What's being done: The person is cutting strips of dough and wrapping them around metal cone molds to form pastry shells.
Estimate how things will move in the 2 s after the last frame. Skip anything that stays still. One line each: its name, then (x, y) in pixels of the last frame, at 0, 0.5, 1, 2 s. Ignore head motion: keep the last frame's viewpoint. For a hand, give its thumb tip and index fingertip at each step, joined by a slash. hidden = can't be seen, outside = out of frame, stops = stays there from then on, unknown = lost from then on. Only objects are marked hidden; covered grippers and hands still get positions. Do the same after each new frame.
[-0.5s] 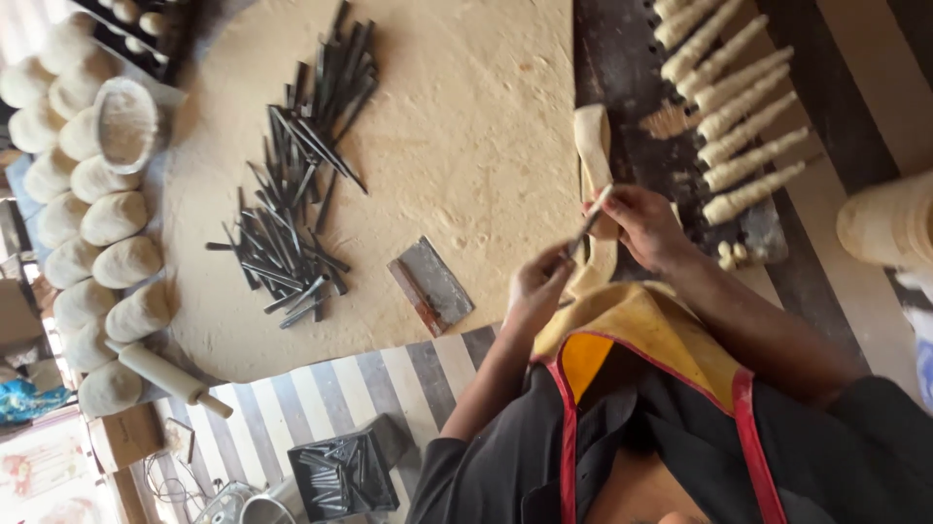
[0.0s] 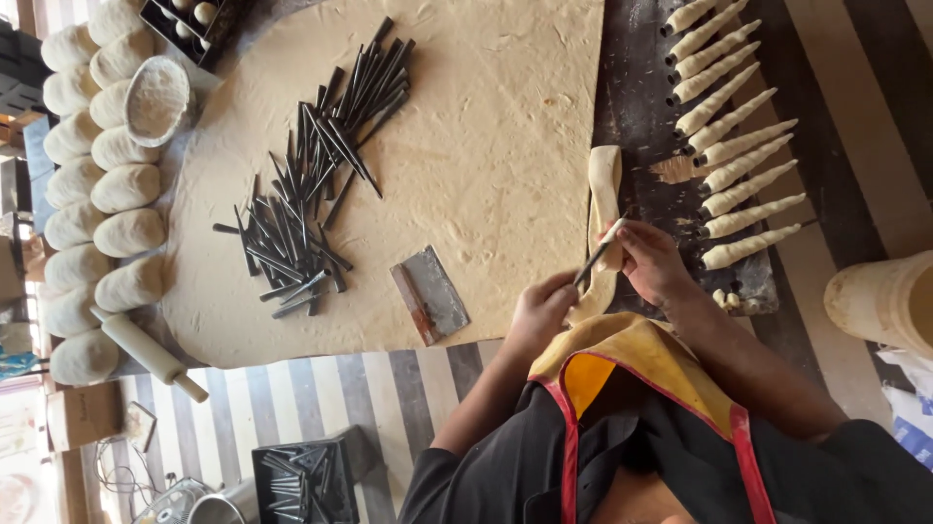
dark metal cone mold: (593, 259) (582, 279) (588, 252) (576, 270)
left hand: (570, 288)/(585, 279) (567, 282)/(584, 273) (564, 285)/(568, 271) (563, 287)/(563, 271)
right hand: (626, 231)/(613, 226) (614, 234)/(601, 222) (608, 244)/(600, 244) (610, 249)/(600, 247)

